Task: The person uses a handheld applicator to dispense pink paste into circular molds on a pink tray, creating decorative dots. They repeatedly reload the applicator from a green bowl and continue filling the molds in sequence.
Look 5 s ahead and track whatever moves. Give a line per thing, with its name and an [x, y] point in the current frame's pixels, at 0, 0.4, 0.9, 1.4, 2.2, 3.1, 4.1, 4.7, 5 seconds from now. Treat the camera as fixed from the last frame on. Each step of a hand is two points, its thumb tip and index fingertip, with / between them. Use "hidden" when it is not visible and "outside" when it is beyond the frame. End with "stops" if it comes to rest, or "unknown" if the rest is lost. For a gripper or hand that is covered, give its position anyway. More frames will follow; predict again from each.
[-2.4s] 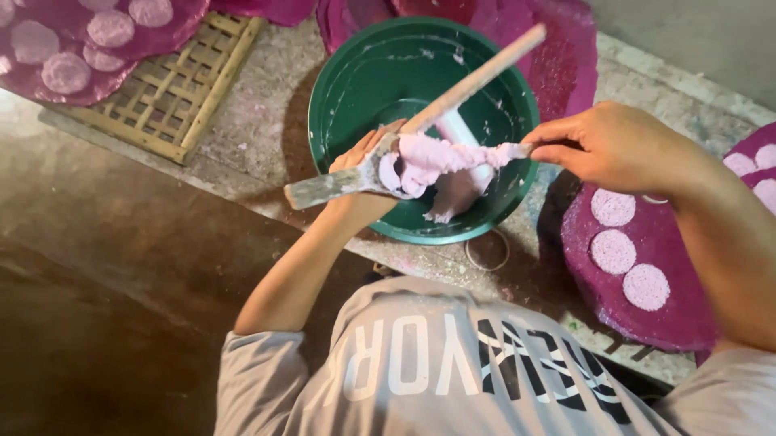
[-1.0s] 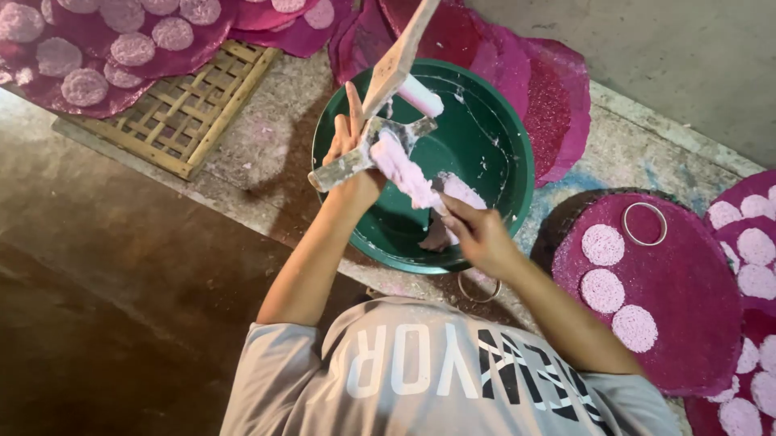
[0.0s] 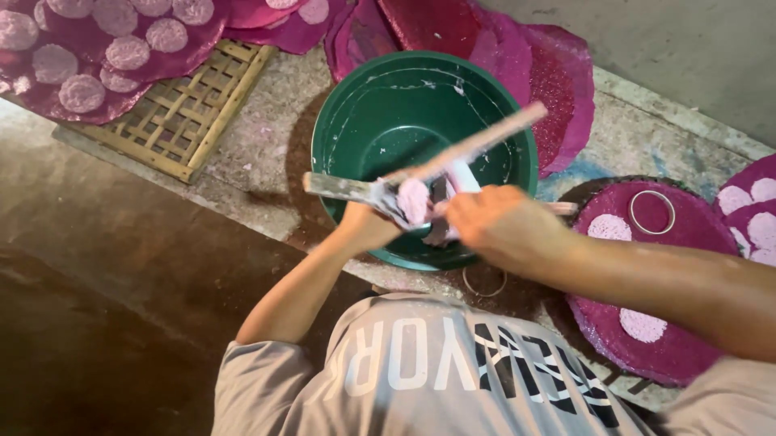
wooden press handle with brass barrel: [394, 201] [396, 181] [381, 157] [381, 141] [492, 228] [682, 276] [685, 269] [616, 272] [610, 247]
wooden press handle with white plunger: [451, 163] [457, 138] [436, 81] [412, 63] [663, 238] [723, 330] [731, 314] [671, 281] [652, 251]
paste-covered spatula: [491, 210] [482, 184] [442, 138] [442, 177] hidden [527, 172] stops
white ring mold: [652, 212] [652, 212] [652, 212] [652, 212] [652, 212] [652, 212] [577, 230] [598, 230] [598, 230]
left hand: [428, 215]/[419, 175] [428, 199]/[429, 163] [413, 151]/[398, 119] [403, 137]/[386, 90] [514, 253]/[540, 214] [598, 165]/[594, 146] [554, 264]/[566, 252] [612, 187]/[654, 179] [584, 162]/[601, 157]
right hand: [464, 224]/[458, 212] [458, 199]/[460, 191] [468, 171]/[450, 124] [449, 187]/[439, 161] [678, 256]/[705, 185] [674, 375]/[644, 314] [682, 350]/[655, 293] [689, 329]/[617, 328] [685, 285]/[632, 313]

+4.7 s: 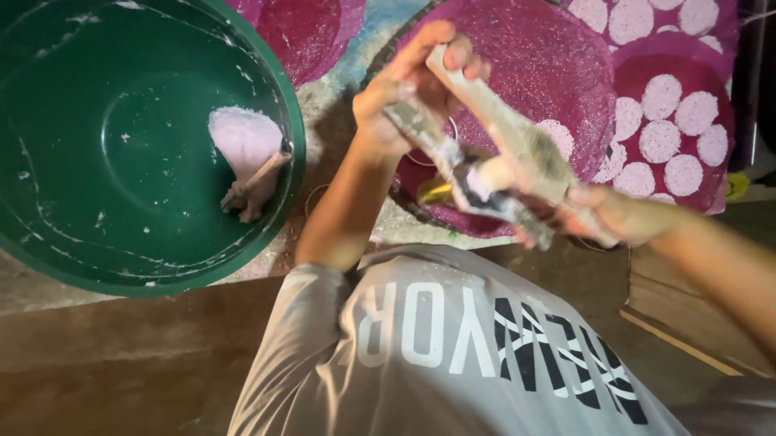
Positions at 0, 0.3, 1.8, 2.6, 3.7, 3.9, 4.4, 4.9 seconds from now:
wooden press handle with brass barrel: [467, 179] [454, 140] [427, 127] [591, 125] [480, 114] [487, 127] [478, 109] [486, 105]
wooden press handle with white plunger: [524, 157] [498, 119] [463, 110] [649, 143] [515, 100] [521, 112] [507, 97] [519, 90]
white ring mold: [432, 140] [432, 140] [432, 140] [438, 137] [484, 124] stops
left hand: [397, 91]/[438, 47] [362, 56]/[377, 34] [346, 23]/[369, 24] [427, 171]/[444, 88] [395, 1]/[425, 30] [414, 21]/[432, 49] outside/[422, 23] outside/[439, 20]
right hand: [566, 193]/[510, 209] [549, 136]/[519, 181] [499, 130]/[502, 172] [664, 207]/[592, 165] [549, 124]/[551, 167] [551, 128]/[557, 171] [532, 117]/[532, 142] [553, 106]/[554, 128]

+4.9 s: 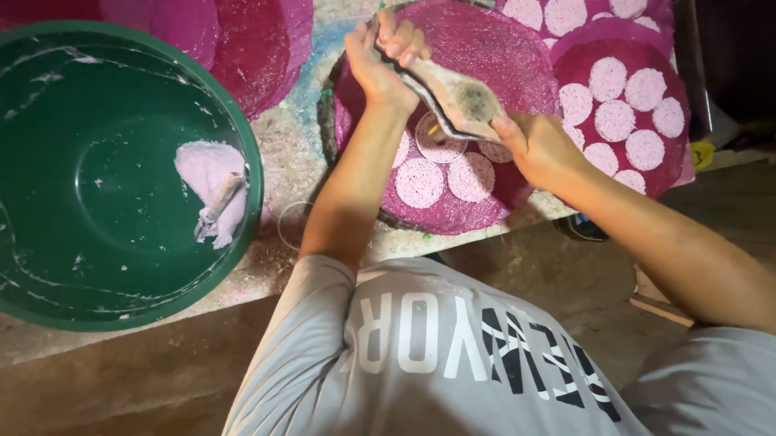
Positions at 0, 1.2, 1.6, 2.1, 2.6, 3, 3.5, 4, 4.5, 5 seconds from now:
wooden press handle with brass barrel: [441, 121] [627, 151] [547, 146] [278, 422] outside outside outside outside [70, 360] outside
wooden press handle with white plunger: [470, 104] [659, 156] [584, 132] outside [147, 386] outside outside outside [47, 291] outside
paste-covered spatula: [219, 203] [219, 203] [219, 203] [219, 203] [219, 203] [202, 230] [233, 235] [177, 249] [175, 275] [156, 277]
white ring mold: [440, 138] [438, 148] [400, 97] [379, 103] stops
left hand: [368, 24]/[385, 45] [441, 186]/[438, 102] [449, 167]/[454, 69] [307, 430]/[313, 382] outside outside outside outside [84, 348]/[39, 310] outside
right hand: [502, 118]/[510, 136] [656, 213]/[588, 195] [573, 208]/[541, 205] outside/[342, 369] [157, 344]/[144, 348] [140, 285]/[103, 259] [172, 292]/[194, 281] [102, 339]/[109, 312] [103, 387]/[74, 385] [155, 327]/[121, 306]

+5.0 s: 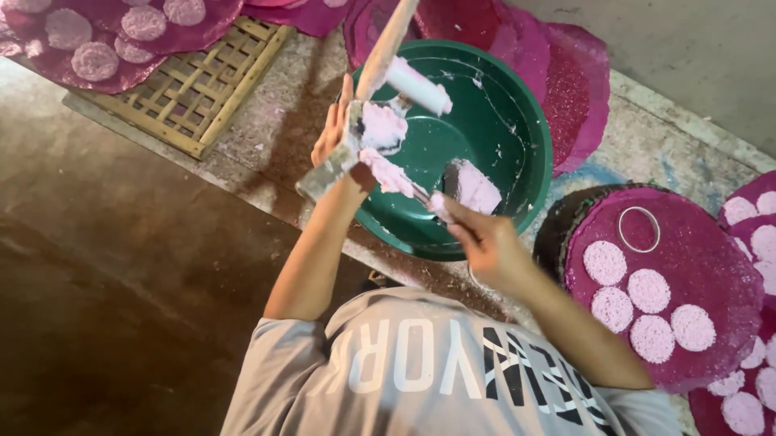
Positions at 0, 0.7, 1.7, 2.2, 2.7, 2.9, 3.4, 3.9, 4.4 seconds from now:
wooden press handle with brass barrel: [367, 136] [420, 164] [384, 153] [409, 133] [374, 132] [378, 139] [422, 181] [582, 305] [647, 302]
wooden press handle with white plunger: [386, 70] [462, 110] [419, 91] [438, 62] [444, 86] [444, 92] [481, 117] [680, 376] [719, 345]
paste-covered spatula: [430, 200] [477, 164] [464, 158] [459, 168] [520, 165] [517, 152] [484, 193] stops
left hand: [388, 123]/[364, 90] [428, 166]/[420, 106] [408, 145]/[388, 101] [422, 133]/[403, 71] [392, 166]/[402, 140] [391, 174]/[405, 147] [434, 215]/[450, 194] [577, 328]/[596, 312] [623, 325]/[639, 305]
right hand: [458, 223]/[451, 196] [482, 180]/[483, 176] [493, 184]/[478, 143] [473, 190]/[466, 159] [531, 189]/[521, 162] [531, 174]/[527, 148] [520, 193]/[532, 144] [653, 339]/[623, 352] [723, 413]/[655, 340]

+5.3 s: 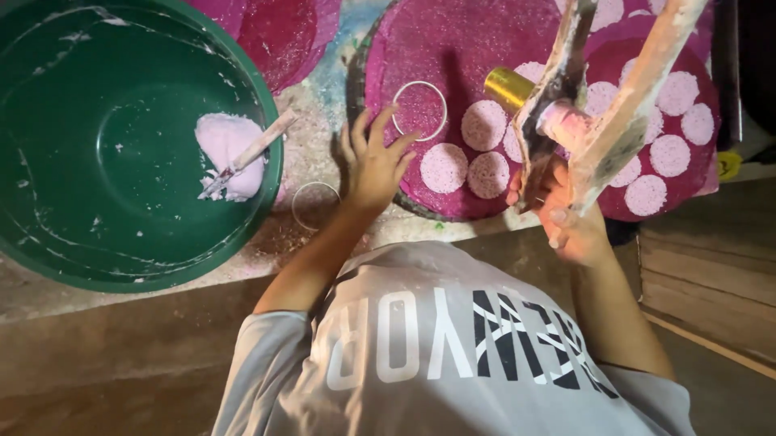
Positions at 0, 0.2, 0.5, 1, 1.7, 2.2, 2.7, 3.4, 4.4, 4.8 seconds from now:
wooden press handle with brass barrel: [542, 111] [543, 112] [555, 111] [530, 105] [444, 147] [410, 131] [397, 118] [412, 119] [546, 72] [434, 92]
wooden press handle with white plunger: [603, 139] [603, 144] [615, 144] [592, 132] [490, 112] [438, 100] [429, 96] [441, 93] [604, 82] [466, 61]
white ring mold: [418, 111] [405, 126] [405, 126] [405, 126] [405, 126] [405, 126] [405, 126] [405, 126] [396, 68] [397, 84]
round pink mesh tray: [479, 103] [479, 103] [473, 101] [456, 98] [447, 107] stops
left hand: [413, 154]/[417, 135] [407, 148]/[391, 101] [379, 133]/[370, 108] [406, 151]/[357, 80] [338, 36]/[371, 25] [308, 35]/[324, 33] outside/[322, 14] [312, 0]/[338, 12] [405, 108]/[380, 17] outside
right hand: [554, 216]/[531, 171] [557, 216]/[537, 170] [567, 213]/[542, 164] [550, 203]/[527, 159] [531, 137]/[494, 173] [477, 120]/[484, 176] [462, 121]/[463, 148] [474, 118]/[483, 160] [628, 136]/[552, 121] [508, 78]/[489, 124]

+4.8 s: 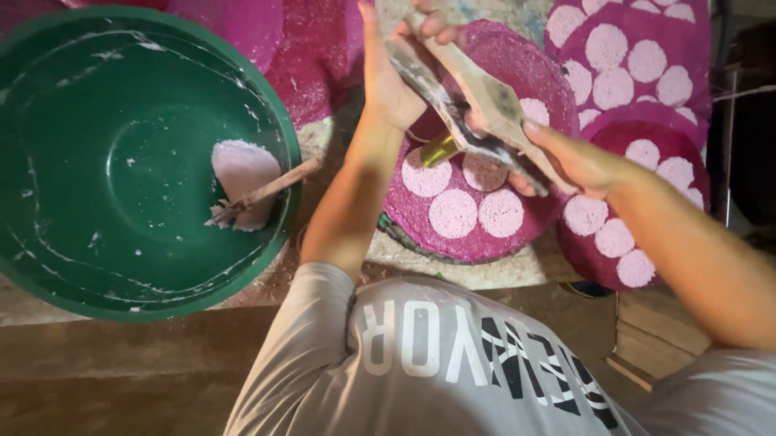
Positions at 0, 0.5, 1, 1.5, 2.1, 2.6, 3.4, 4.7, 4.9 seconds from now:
wooden press handle with brass barrel: [464, 131] [438, 118] [425, 103] [439, 98] [514, 77] [646, 186] [437, 332] outside outside
wooden press handle with white plunger: [497, 107] [457, 92] [442, 80] [458, 78] [555, 72] [677, 193] [478, 336] outside outside
paste-covered spatula: [264, 193] [264, 193] [264, 193] [264, 193] [264, 193] [264, 193] [264, 193] [187, 205] [165, 158]
white ring mold: [427, 121] [427, 121] [427, 121] [427, 121] [426, 113] [457, 82] [446, 83] stops
left hand: [357, 12]/[418, 17] [335, 27]/[362, 48] [323, 4]/[355, 27] outside/[375, 15] [437, 112]/[404, 64] [467, 114]/[449, 39] [469, 388]/[515, 332] outside outside
right hand: [532, 125]/[508, 165] [489, 98]/[504, 144] [473, 96]/[482, 127] [493, 82]/[500, 117] [578, 129]/[524, 137] [665, 240]/[614, 208] [508, 381]/[532, 322] [132, 242]/[99, 233] [134, 193]/[139, 184]

